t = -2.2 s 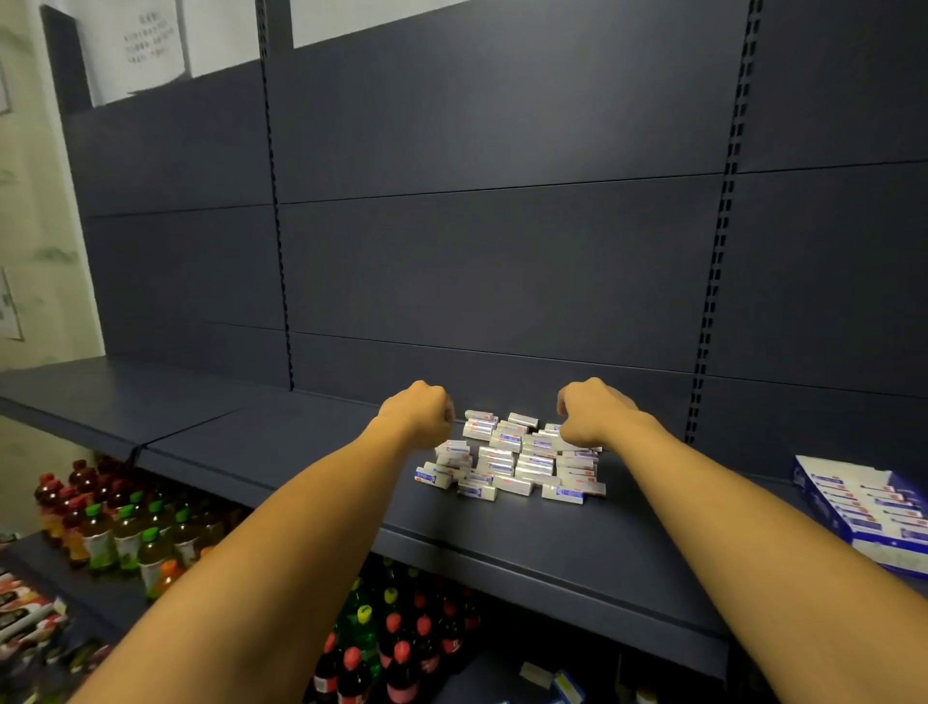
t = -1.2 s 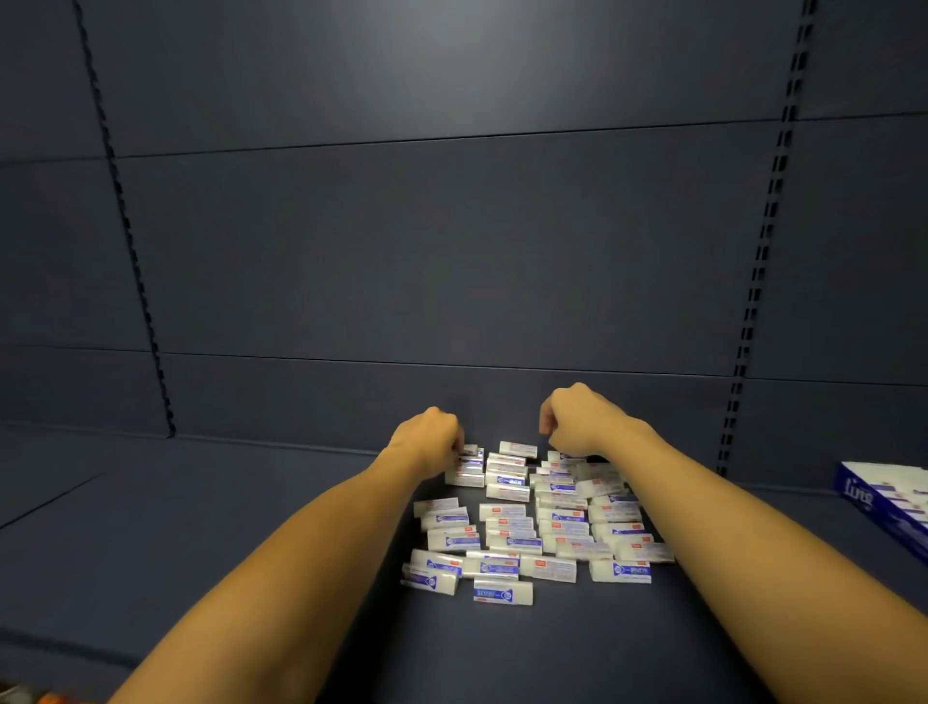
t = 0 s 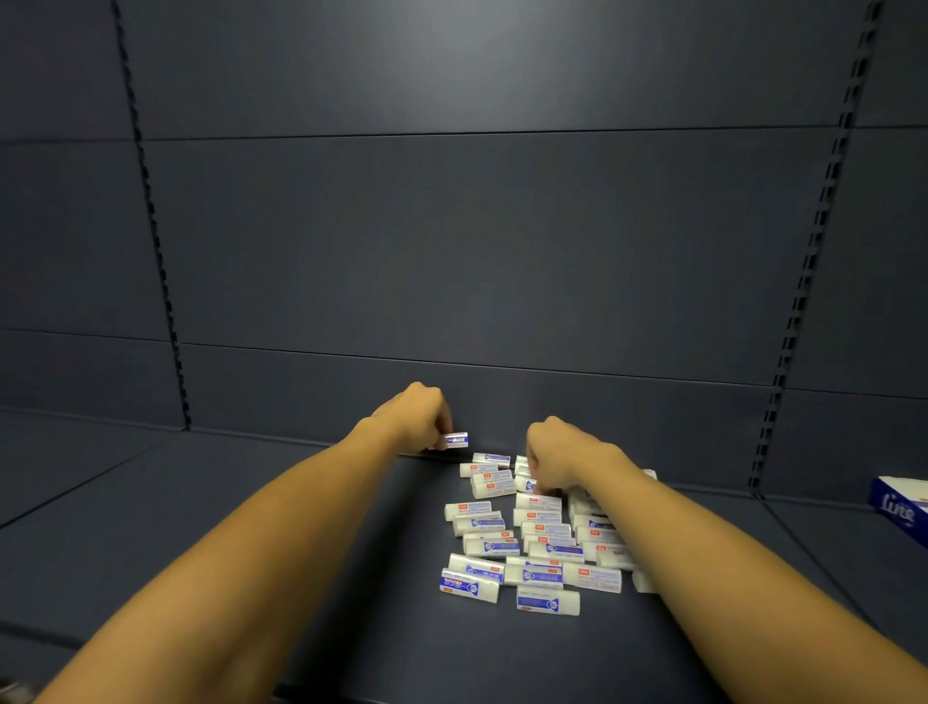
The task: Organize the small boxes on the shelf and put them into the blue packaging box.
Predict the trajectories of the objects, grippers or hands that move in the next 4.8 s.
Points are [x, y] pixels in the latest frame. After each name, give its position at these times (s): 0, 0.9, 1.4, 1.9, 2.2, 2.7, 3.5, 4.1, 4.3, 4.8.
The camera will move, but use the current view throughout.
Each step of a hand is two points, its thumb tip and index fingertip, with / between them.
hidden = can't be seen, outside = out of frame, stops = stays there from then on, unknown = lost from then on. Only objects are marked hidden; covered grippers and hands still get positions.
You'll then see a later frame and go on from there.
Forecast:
small white box with blue label: [454, 440] [561, 429] [707, 468] outside outside outside outside outside outside outside
small white box with blue label: [529, 485] [638, 456] [864, 536] outside outside outside outside outside outside outside
left hand: [436, 443]/[443, 437] [548, 430]/[550, 423] [682, 465]/[689, 459] [903, 538]/[910, 537] outside outside outside outside outside outside
right hand: [547, 475]/[542, 473] [663, 458]/[655, 456] [915, 549]/[902, 534] outside outside outside outside outside outside outside

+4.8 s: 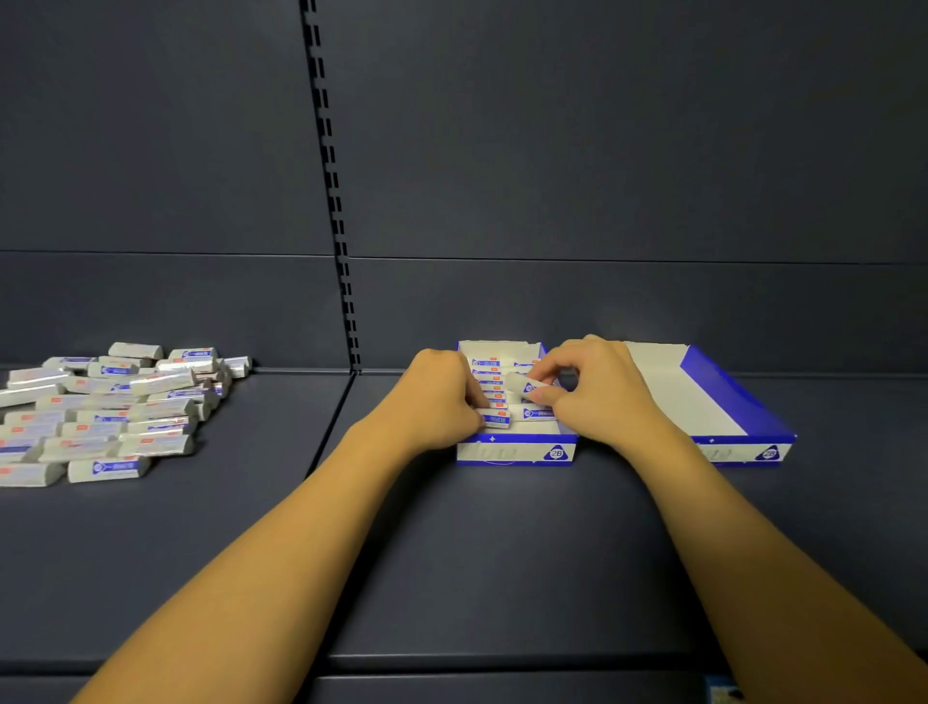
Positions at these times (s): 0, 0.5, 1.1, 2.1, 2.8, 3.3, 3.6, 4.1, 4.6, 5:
small white box with blue label: [525, 386] [527, 399] [530, 420] [548, 427] hidden hidden hidden hidden hidden hidden
small white box with blue label: hidden hidden hidden hidden hidden hidden hidden [42, 364] [42, 364] [74, 362]
left hand: [482, 415]/[486, 400] [487, 418]/[486, 402] [485, 421]/[484, 404] [424, 355]/[435, 360] [88, 376]/[109, 368] outside outside outside [7, 348]/[41, 347] [57, 355]/[76, 351]
right hand: [527, 389]/[531, 370] [530, 402]/[531, 379] [532, 419]/[530, 399] [524, 350]/[518, 352] [377, 355]/[380, 354] [186, 377]/[202, 366] [107, 399]/[124, 396] [98, 340]/[102, 332] [112, 324]/[104, 316] [134, 330]/[127, 329]

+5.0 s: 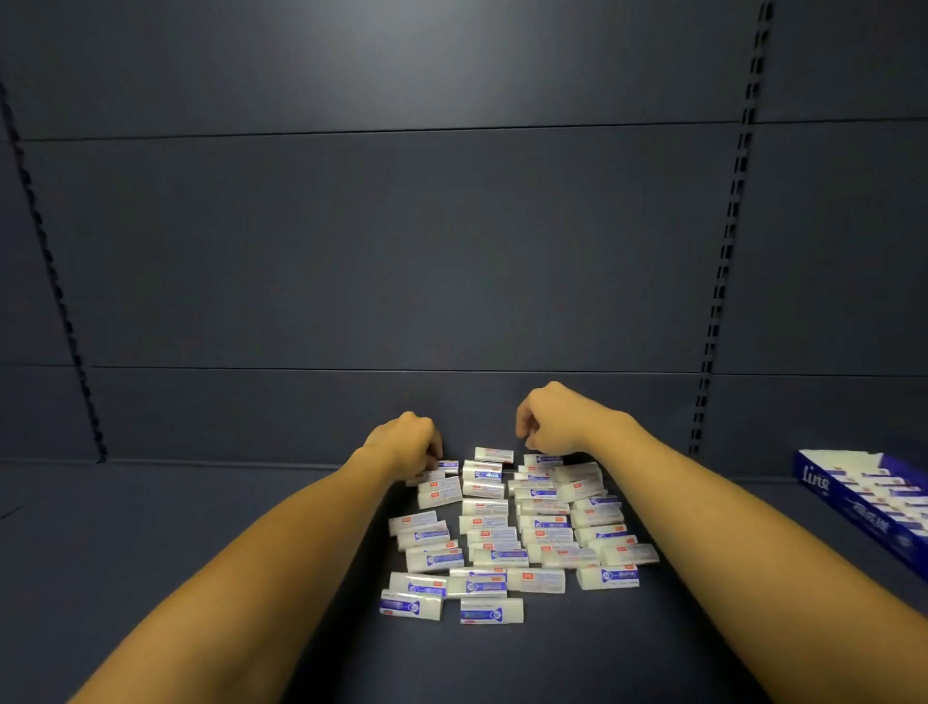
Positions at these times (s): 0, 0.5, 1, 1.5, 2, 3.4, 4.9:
small white box with blue label: [444, 466] [406, 467] [398, 446] [496, 433] [643, 466] outside outside
small white box with blue label: [542, 460] [478, 473] [477, 461] [572, 448] [781, 503] outside outside
left hand: [427, 459]/[433, 455] [392, 465]/[403, 462] [381, 445]/[390, 441] [477, 424]/[490, 426] [607, 454]/[624, 464] outside [915, 526]/[915, 514]
right hand: [538, 440]/[523, 438] [487, 471]/[483, 466] [489, 455]/[484, 453] [596, 446]/[584, 446] [817, 513]/[814, 499] outside outside

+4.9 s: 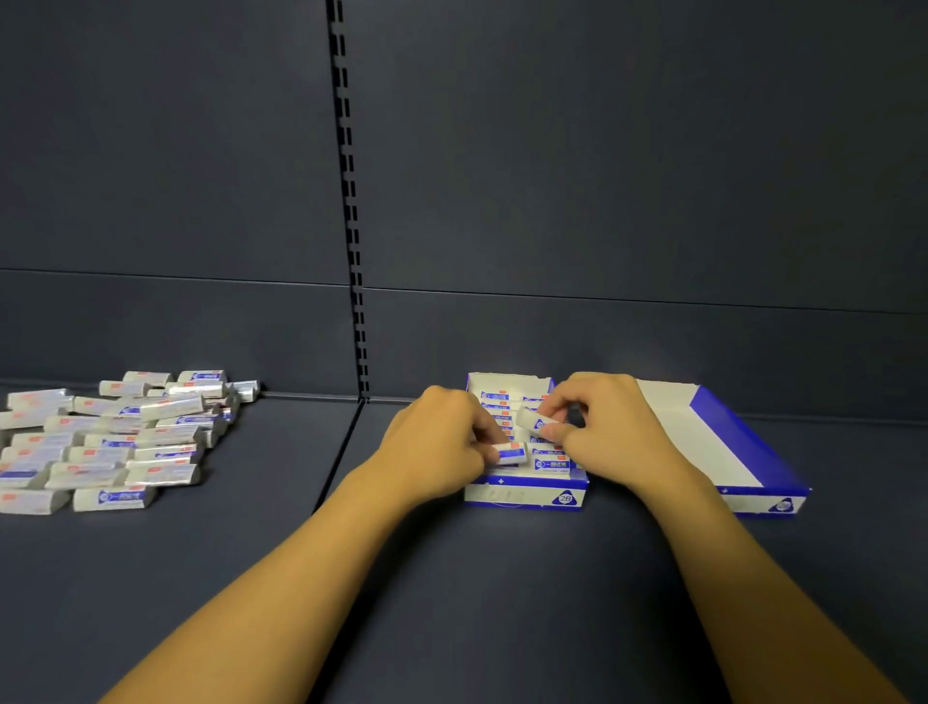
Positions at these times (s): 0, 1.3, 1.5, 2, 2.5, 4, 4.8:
small white box with blue label: [535, 422] [538, 467] [537, 468] [535, 472] [554, 467] hidden hidden
left hand: [489, 449]/[502, 437] [493, 465]/[495, 450] [493, 465]/[496, 453] [494, 462]/[495, 453] [437, 393]/[443, 391] outside outside
right hand: [540, 427]/[541, 415] [545, 468]/[538, 446] [546, 470]/[542, 450] [542, 466]/[543, 458] [531, 399]/[523, 394] [118, 457]/[134, 433] [99, 375]/[94, 367]

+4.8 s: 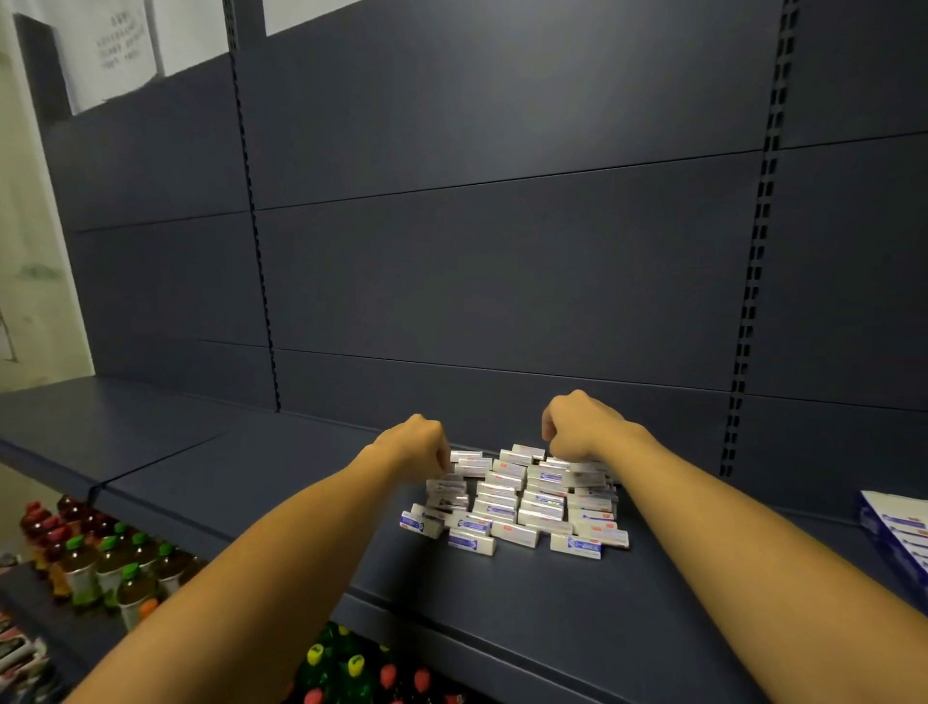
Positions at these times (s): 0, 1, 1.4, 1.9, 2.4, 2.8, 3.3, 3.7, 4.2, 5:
small white box with blue label: hidden [446, 488] [441, 474] [439, 466] [436, 467] [434, 462] [471, 436] [549, 454] [683, 470] [838, 522]
small white box with blue label: [494, 511] [494, 511] [494, 511] [490, 512] [489, 512] [482, 511] [528, 452] [646, 478] [848, 524] outside
left hand: [435, 467]/[441, 471] [433, 494]/[438, 483] [423, 473]/[436, 467] [424, 463]/[435, 457] [419, 464]/[430, 457] [421, 460]/[430, 454] [454, 437]/[464, 436] [531, 460]/[537, 452] [660, 475]/[664, 464] [811, 520]/[819, 510]
right hand: [561, 446]/[549, 440] [525, 477]/[513, 480] [521, 504]/[511, 500] [496, 519]/[502, 501] [495, 517]/[503, 498] [489, 520]/[493, 507] [531, 455]/[537, 453] [659, 489]/[659, 486] [880, 540]/[881, 532] outside

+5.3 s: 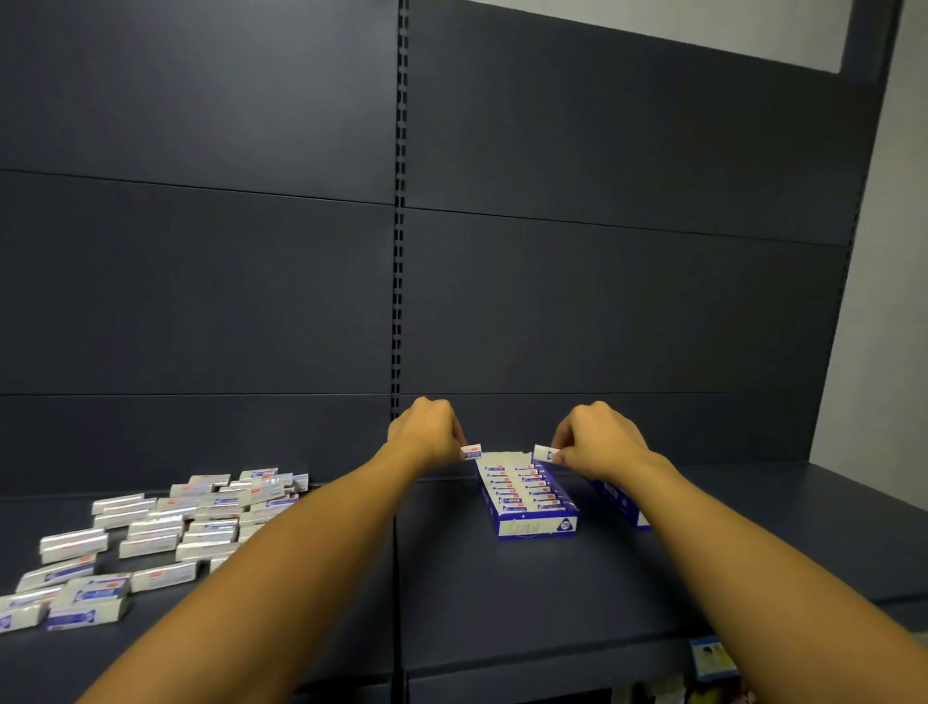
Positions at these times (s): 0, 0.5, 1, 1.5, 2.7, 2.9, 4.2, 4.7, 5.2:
small white box with blue label: [470, 451] [500, 449] [508, 482] [521, 511] [517, 519] [517, 518] [520, 519] [512, 518] hidden
small white box with blue label: [547, 454] [539, 440] [536, 470] [536, 487] [543, 515] [541, 516] [542, 518] [550, 516] hidden
left hand: [461, 450]/[461, 447] [497, 454]/[496, 451] [504, 481]/[507, 473] [515, 507]/[519, 499] [514, 512]/[513, 506] [514, 510]/[514, 508] [514, 509]/[517, 510] [444, 461]/[449, 462] [380, 453]/[364, 449]
right hand: [556, 457]/[556, 453] [548, 442]/[547, 440] [546, 473]/[547, 465] [542, 487]/[543, 477] [553, 506]/[555, 504] [556, 506]/[556, 504] [557, 515]/[554, 510] [517, 466]/[510, 454] [485, 458]/[476, 454]

